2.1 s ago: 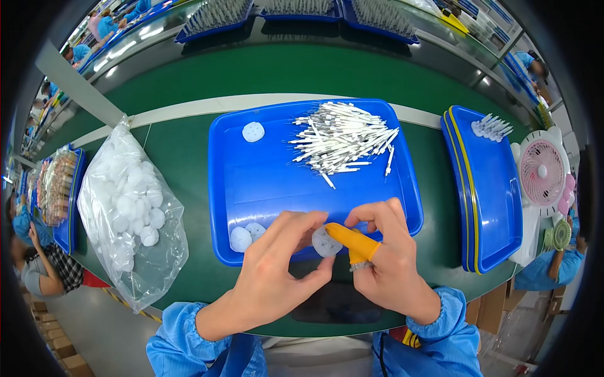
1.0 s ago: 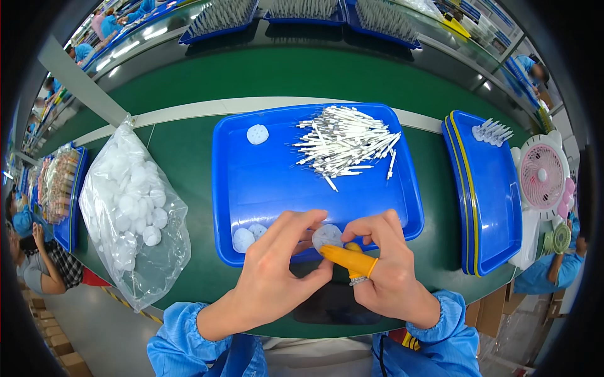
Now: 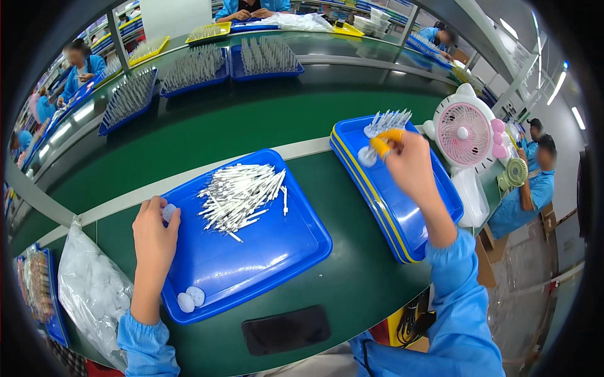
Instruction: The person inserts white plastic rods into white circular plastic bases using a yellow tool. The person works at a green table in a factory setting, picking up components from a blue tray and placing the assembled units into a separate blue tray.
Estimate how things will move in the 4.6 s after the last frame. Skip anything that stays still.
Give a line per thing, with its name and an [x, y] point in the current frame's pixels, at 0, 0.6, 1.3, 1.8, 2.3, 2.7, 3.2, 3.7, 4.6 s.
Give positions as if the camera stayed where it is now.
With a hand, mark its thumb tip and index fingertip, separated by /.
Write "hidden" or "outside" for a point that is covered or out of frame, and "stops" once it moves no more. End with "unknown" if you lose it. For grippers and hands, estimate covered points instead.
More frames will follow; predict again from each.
white round plastic base with rods: [368, 156] [357, 134] stops
white round plastic base: [169, 213] [208, 263] [227, 275] [228, 275] [234, 281] [227, 277] [221, 271] [230, 275] [237, 284]
white plastic rod: hidden hidden [250, 275] [253, 277] [249, 284] [245, 280] [246, 281] [255, 290] hidden
white plastic rod: hidden hidden hidden hidden hidden hidden [258, 239] [251, 279] [249, 285]
left hand: [174, 211]/[165, 206] [207, 262]/[209, 256] [231, 277]/[231, 266] [235, 281]/[230, 271] [235, 287]/[232, 280] [234, 282]/[227, 273] [227, 275]/[224, 268] [234, 282]/[233, 272] [243, 294]/[238, 284]
right hand: [386, 149]/[380, 139] [327, 183]/[318, 174] [271, 288]/[248, 271] [279, 293]/[257, 274] [272, 302]/[255, 287] [265, 285]/[246, 274] [277, 246]/[264, 236] [281, 295]/[255, 280] [268, 297]/[250, 285]

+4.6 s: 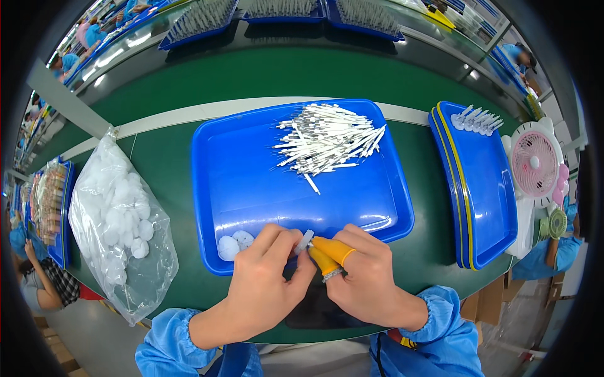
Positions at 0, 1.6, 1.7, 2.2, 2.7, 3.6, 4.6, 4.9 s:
white round plastic base: [304, 241] [298, 233] [301, 233] [303, 240] [291, 222] [299, 231] [299, 237] [303, 227]
white plastic rod: hidden [320, 250] [320, 249] [314, 248] [309, 247] [309, 262] hidden hidden
white plastic rod: hidden [317, 234] [317, 235] [311, 243] [316, 237] [322, 253] hidden hidden
left hand: [302, 253]/[300, 241] [298, 242]/[296, 229] [301, 243]/[296, 233] [303, 251]/[300, 240] [288, 232]/[290, 219] [293, 241]/[298, 229] [292, 247]/[293, 237] [296, 238]/[292, 212]
right hand: [328, 263]/[315, 246] [348, 262]/[334, 240] [343, 263]/[329, 240] [331, 264]/[314, 244] [360, 202]/[345, 191] [344, 252]/[322, 235] [331, 258]/[315, 239] [333, 261]/[320, 234]

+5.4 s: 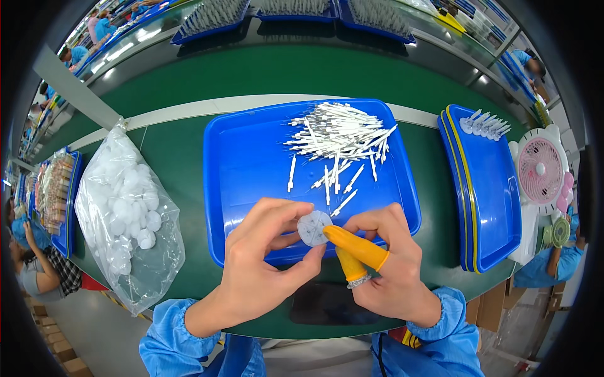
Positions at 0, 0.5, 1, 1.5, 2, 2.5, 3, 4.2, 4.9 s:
white round plastic base: [315, 228] [318, 230] [320, 236] [320, 235] [328, 242] [325, 240] [325, 240] [481, 157] [501, 146]
white round plastic base: [236, 239] [236, 239] [236, 239] [236, 239] [236, 239] [236, 239] [236, 239] [236, 240] [253, 238]
left hand: [311, 249]/[311, 207] [320, 251]/[313, 206] [322, 257]/[317, 209] [321, 255]/[315, 207] [323, 264]/[326, 217] [324, 259]/[325, 212] [324, 260]/[322, 211] [241, 251]/[230, 230] [264, 246]/[256, 229]
right hand: [355, 265]/[333, 234] [355, 273]/[330, 242] [358, 268]/[336, 237] [362, 266]/[341, 235] [358, 271]/[337, 247] [362, 271]/[341, 246] [360, 275]/[338, 252] [492, 155]/[490, 148] [474, 161]/[475, 151]

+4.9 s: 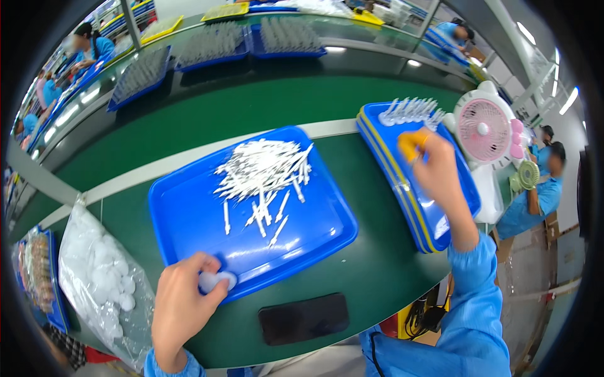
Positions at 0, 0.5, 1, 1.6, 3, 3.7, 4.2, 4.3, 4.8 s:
white round plastic base: [210, 281] [220, 252] [243, 262] [243, 260] [241, 259] [249, 269] [234, 258] [240, 261] [246, 262]
white plastic rod: [278, 231] [280, 243] [263, 268] [266, 263] [265, 263] [261, 271] [262, 268] [268, 273] hidden
white plastic rod: hidden hidden [281, 206] [281, 206] [281, 206] [281, 206] [279, 240] [271, 253] [266, 261]
left hand: [224, 286]/[213, 272] [224, 255]/[223, 246] [247, 268]/[248, 256] [249, 268]/[241, 261] [249, 267]/[244, 256] [258, 277]/[252, 267] [240, 263]/[240, 250] [245, 267]/[245, 255] [253, 269]/[246, 260]
right hand: [404, 151]/[402, 141] [294, 241]/[293, 239] [297, 286]/[270, 265] [296, 285]/[276, 262] [298, 284]/[280, 264] [281, 282]/[263, 268] [308, 247]/[290, 235] [304, 269]/[284, 253] [302, 278]/[279, 260]

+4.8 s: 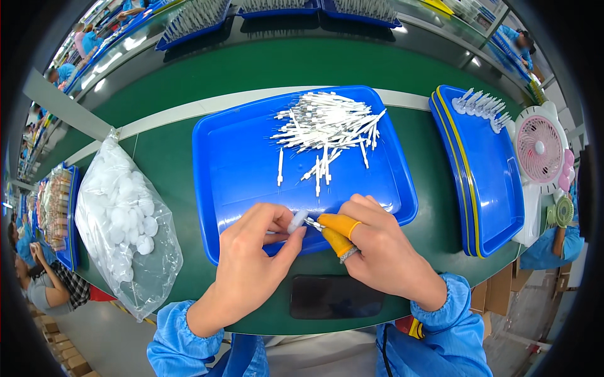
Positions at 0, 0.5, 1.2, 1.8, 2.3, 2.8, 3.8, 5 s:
white round plastic base: [297, 221] [301, 230] [286, 213] [296, 220] [299, 221] [301, 228] [296, 218] [298, 227]
white plastic rod: hidden hidden [307, 233] [317, 242] [317, 235] [313, 241] [304, 252] hidden
white plastic rod: [316, 224] [309, 233] [310, 229] [323, 239] hidden hidden [311, 246] hidden
white plastic rod: hidden hidden [322, 190] [314, 223] [315, 222] [310, 232] [321, 244] hidden
left hand: [296, 231]/[292, 219] [300, 242]/[298, 229] [286, 219]/[284, 211] [297, 229]/[296, 218] [297, 231]/[291, 221] [300, 241]/[298, 227] [289, 227]/[289, 217] [291, 239]/[291, 226]
right hand: [346, 250]/[327, 226] [331, 258]/[316, 235] [337, 194]/[334, 193] [346, 239]/[323, 223] [344, 250]/[328, 227] [327, 252]/[314, 234] [344, 253]/[321, 229] [326, 253]/[311, 232]

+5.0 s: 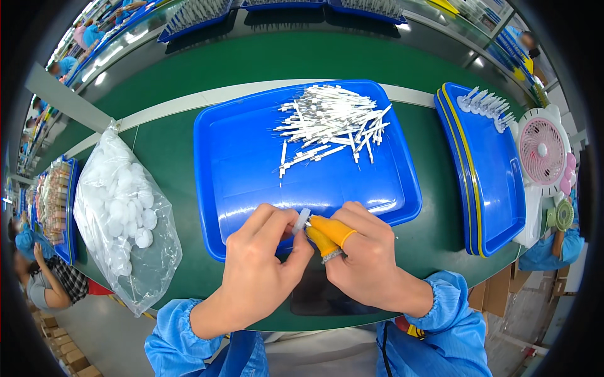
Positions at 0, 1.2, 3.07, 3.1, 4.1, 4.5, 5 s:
white round plastic base: [301, 221] [308, 215] [320, 227] [321, 228] [362, 221] [505, 124] [502, 124]
left hand: [294, 233]/[294, 221] [310, 239]/[300, 190] [317, 252]/[314, 194] [317, 251]/[314, 193] [294, 238]/[286, 191] [274, 222]/[258, 212] [267, 222]/[251, 221]
right hand: [329, 249]/[315, 226] [355, 255]/[330, 225] [359, 258]/[335, 230] [359, 258]/[335, 231] [383, 227]/[384, 204] [503, 126]/[505, 123] [509, 121]/[510, 113]

